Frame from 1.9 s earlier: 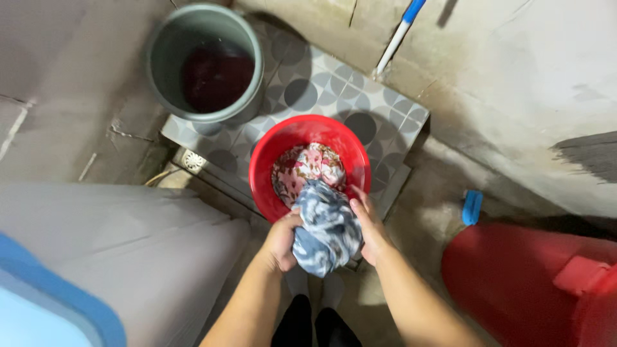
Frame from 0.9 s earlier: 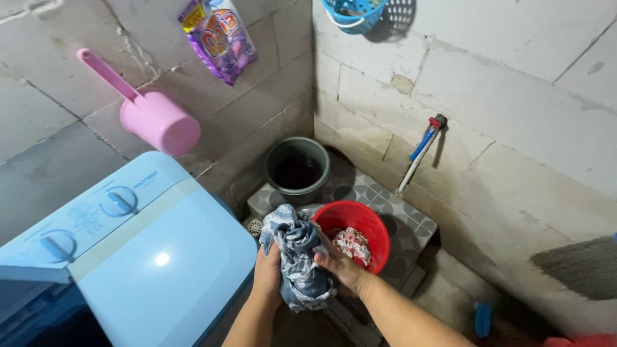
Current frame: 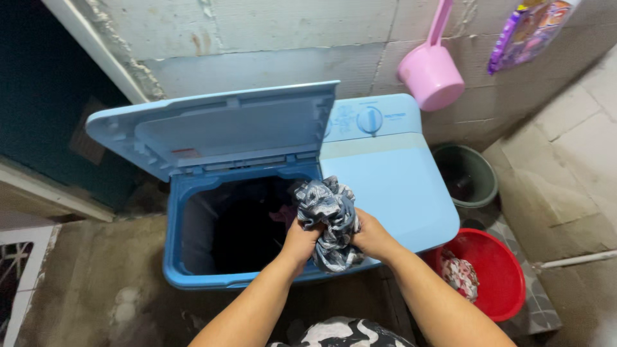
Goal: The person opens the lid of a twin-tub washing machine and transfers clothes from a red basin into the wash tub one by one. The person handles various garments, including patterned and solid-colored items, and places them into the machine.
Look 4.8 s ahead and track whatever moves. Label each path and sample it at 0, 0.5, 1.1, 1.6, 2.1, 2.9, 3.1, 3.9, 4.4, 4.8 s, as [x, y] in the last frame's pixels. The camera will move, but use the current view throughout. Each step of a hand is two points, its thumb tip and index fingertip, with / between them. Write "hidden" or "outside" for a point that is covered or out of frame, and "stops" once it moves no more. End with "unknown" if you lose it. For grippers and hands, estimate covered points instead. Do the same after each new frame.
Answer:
blue and white patterned garment: [328, 222] [280, 226] [266, 217] [273, 212] [265, 217] stops
pink and white floral garment: [460, 276] [460, 276] [460, 276] [460, 276] [460, 276] [460, 276] [460, 276] [460, 276] [460, 276] [465, 243]
left hand: [327, 221]/[326, 209] [265, 234]/[256, 217] [248, 218]/[232, 204] [262, 225]/[255, 214] [301, 214]/[303, 203] [437, 257]/[437, 250] [461, 263]/[462, 258] [469, 252]/[467, 249] [461, 247]/[462, 246] [466, 248]/[467, 246]
right hand: [336, 236]/[334, 214] [295, 223]/[289, 212] [277, 224]/[268, 190] [282, 232]/[275, 214] [322, 222]/[317, 210] [454, 274]/[450, 265] [483, 282]/[479, 273] [505, 286]/[508, 277] [468, 263]/[474, 259] [456, 257]/[462, 252]

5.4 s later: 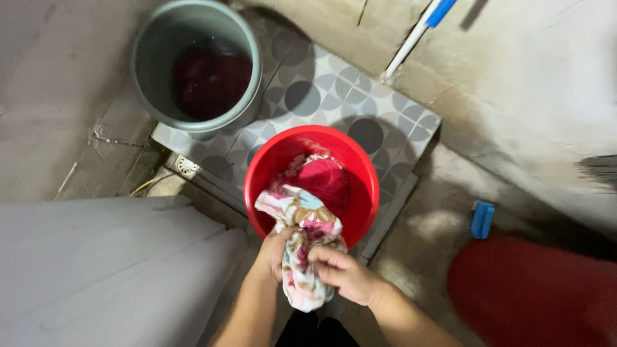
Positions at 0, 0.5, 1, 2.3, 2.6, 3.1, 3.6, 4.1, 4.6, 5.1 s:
pink and white floral garment: [303, 241] [329, 262] [346, 265] outside outside outside outside outside outside outside
left hand: [294, 223]/[304, 220] [323, 258]/[308, 236] [330, 282]/[329, 254] outside outside outside outside outside outside outside
right hand: [319, 270]/[312, 264] [340, 280]/[333, 251] [371, 289]/[365, 240] outside outside outside outside outside outside outside

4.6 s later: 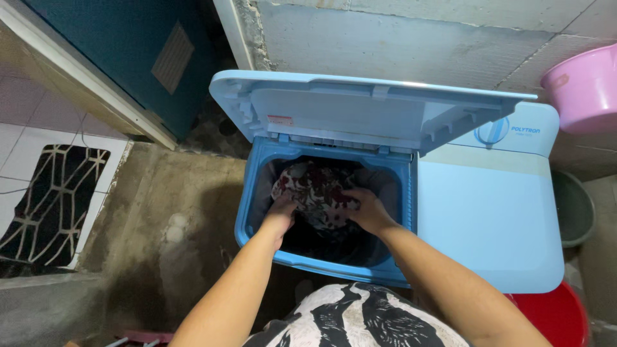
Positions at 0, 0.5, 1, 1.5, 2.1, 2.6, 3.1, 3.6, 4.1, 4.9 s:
pink and white floral garment: [314, 196] [315, 197] [316, 209] stops
solid pinkish-red garment: [500, 307] [500, 307] [500, 307] [500, 307] [500, 307] [500, 307] [500, 307] [500, 307] [485, 289] [541, 306]
left hand: [295, 203]/[297, 194] [308, 206]/[304, 193] [336, 217]/[337, 207] [427, 275]/[426, 263] outside [569, 329]/[567, 331] [553, 303]/[541, 301] [529, 284]/[520, 285] [514, 279]/[506, 283] [531, 295]/[528, 293]
right hand: [345, 214]/[344, 194] [347, 223]/[348, 205] [413, 245]/[407, 226] [510, 334]/[493, 305] outside outside outside [523, 316]/[525, 312] [480, 306]/[476, 304] [551, 329]/[542, 320]

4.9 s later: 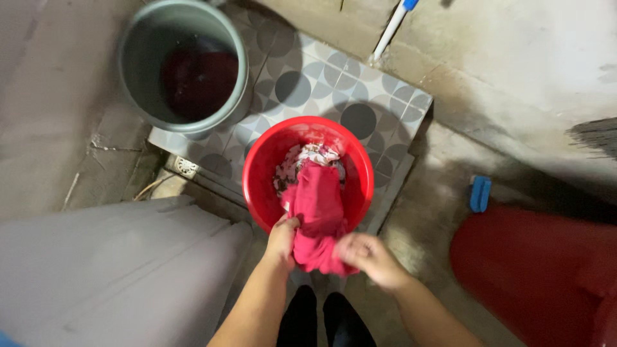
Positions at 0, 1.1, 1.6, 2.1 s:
solid pinkish-red garment: [318, 220] [364, 307] outside outside
left hand: [303, 220]/[307, 207] [347, 303]/[366, 282] outside outside
right hand: [337, 257]/[328, 247] [383, 270]/[371, 238] [385, 301]/[333, 292] outside

